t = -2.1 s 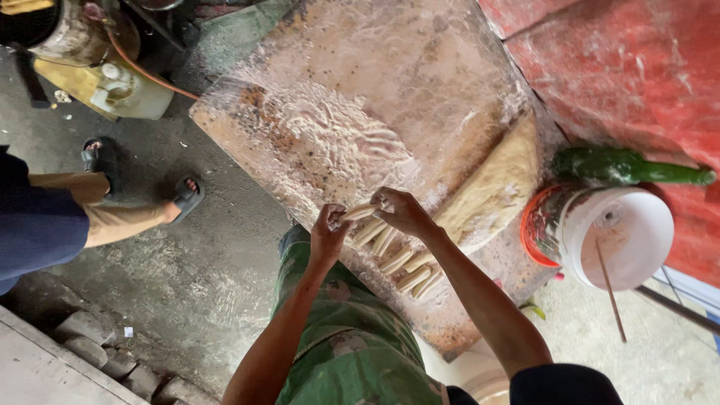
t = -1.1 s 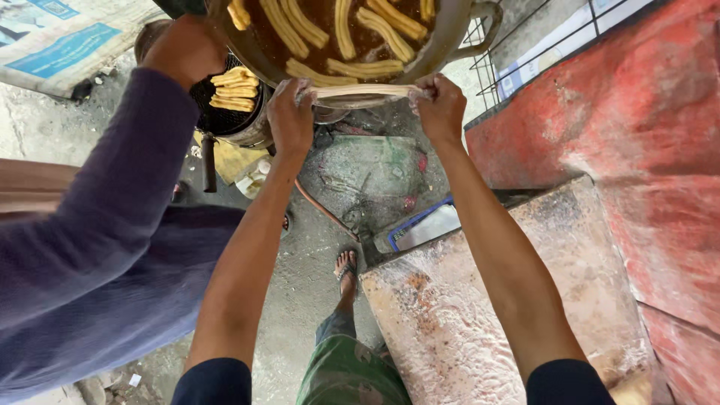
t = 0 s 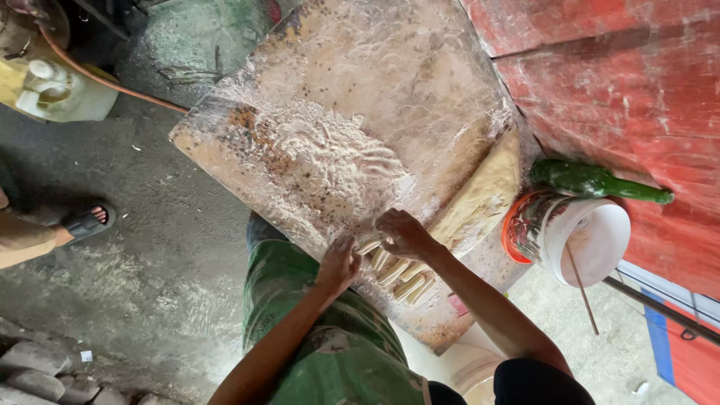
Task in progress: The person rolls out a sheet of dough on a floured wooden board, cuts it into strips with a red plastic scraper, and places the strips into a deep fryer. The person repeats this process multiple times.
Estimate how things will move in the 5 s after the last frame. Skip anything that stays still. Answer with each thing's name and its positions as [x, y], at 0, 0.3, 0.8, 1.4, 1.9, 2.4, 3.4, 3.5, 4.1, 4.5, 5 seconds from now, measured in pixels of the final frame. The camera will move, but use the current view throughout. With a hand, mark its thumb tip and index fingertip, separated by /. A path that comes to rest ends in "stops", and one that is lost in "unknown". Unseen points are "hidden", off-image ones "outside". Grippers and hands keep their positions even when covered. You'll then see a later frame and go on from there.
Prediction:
dough strip: [370, 244] [318, 200] outside hidden hidden hidden hidden hidden hidden hidden hidden
dough strip: [380, 259] [380, 259] [380, 259] [380, 259] [361, 269] [266, 178] hidden hidden hidden hidden hidden
dough strip: [393, 271] [393, 271] [393, 271] [393, 271] [393, 271] [393, 271] hidden hidden [331, 273] [294, 231] outside
left hand: [357, 252]/[354, 241] [306, 209]/[306, 200] outside [198, 171]/[200, 169] [349, 278]/[346, 256] [191, 190]/[191, 179] outside [7, 35]/[14, 35] [317, 284]/[323, 262] [287, 243]/[286, 229] outside
right hand: [382, 243]/[378, 231] [347, 204]/[345, 196] outside [275, 151]/[267, 142] [365, 262]/[357, 251] [296, 165]/[295, 160] outside [193, 63]/[190, 52] [342, 271]/[337, 262] [314, 235]/[312, 224] [101, 6]/[104, 4]

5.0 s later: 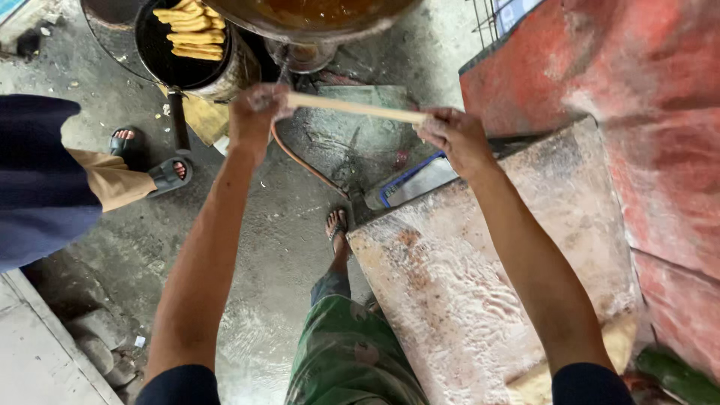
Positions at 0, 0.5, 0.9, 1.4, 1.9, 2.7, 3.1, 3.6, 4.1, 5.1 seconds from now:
dough strip: [356, 108] [312, 3] hidden hidden hidden hidden hidden hidden hidden hidden
dough strip: outside outside outside [460, 380] [453, 352] outside hidden hidden hidden hidden
dough strip: outside outside outside outside outside outside outside outside [465, 387] [333, 45]
left hand: [281, 101]/[282, 91] [294, 43]/[285, 24] [403, 280]/[400, 276] [430, 382]/[434, 368] [425, 339]/[429, 329] outside [277, 45]/[272, 26] [400, 315]/[402, 308] [443, 361]/[443, 350] [259, 43]/[258, 36]
right hand: [431, 120]/[428, 116] [386, 39]/[389, 34] [469, 291]/[469, 288] [458, 383]/[467, 379] [457, 351]/[449, 334] outside [392, 51]/[394, 48] [477, 360]/[479, 356] [450, 385]/[458, 372] [431, 93]/[429, 89]

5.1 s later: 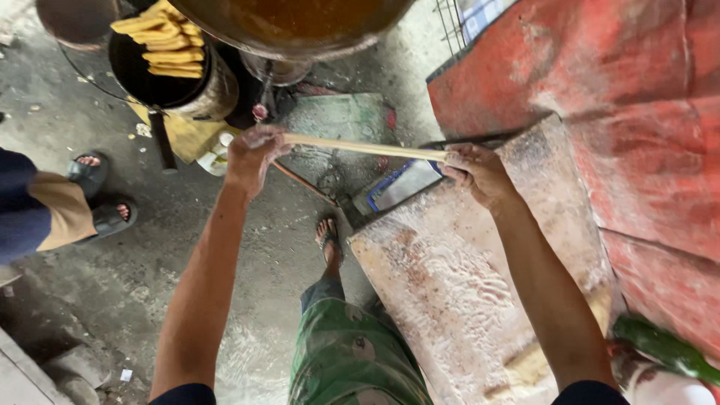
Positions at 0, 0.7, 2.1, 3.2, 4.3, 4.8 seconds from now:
short dough piece: [498, 394] hidden [513, 359] [537, 342] stops
left hand: [282, 138]/[280, 131] [315, 122]/[309, 112] [423, 371]/[423, 360] [419, 356]/[415, 344] [414, 346]/[407, 335] [417, 348]/[412, 337]
right hand: [453, 155]/[450, 151] [385, 125]/[388, 114] [514, 348]/[519, 344] [561, 343]/[588, 345] [581, 310]/[610, 310] [568, 320]/[601, 324]

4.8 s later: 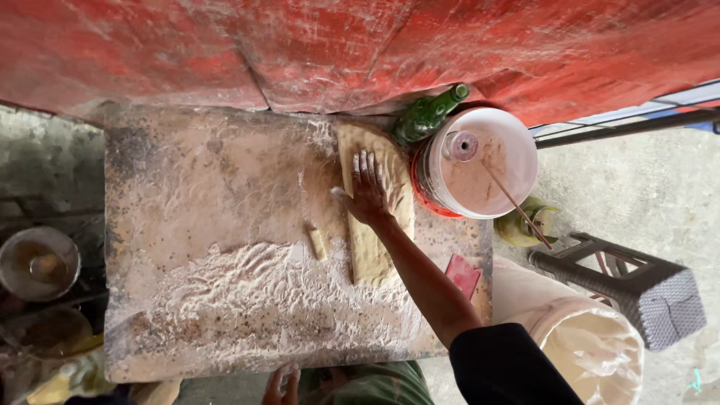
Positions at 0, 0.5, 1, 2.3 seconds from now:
red plastic scraper: [462, 276] [462, 276] [446, 277] [385, 145]
left hand: [290, 359]/[286, 352] [295, 363]/[291, 354] [298, 360]/[289, 348] [284, 382]/[283, 374]
right hand: [333, 195]/[358, 159] [365, 226]/[390, 188] [465, 287]/[488, 278] [383, 153]/[390, 150]

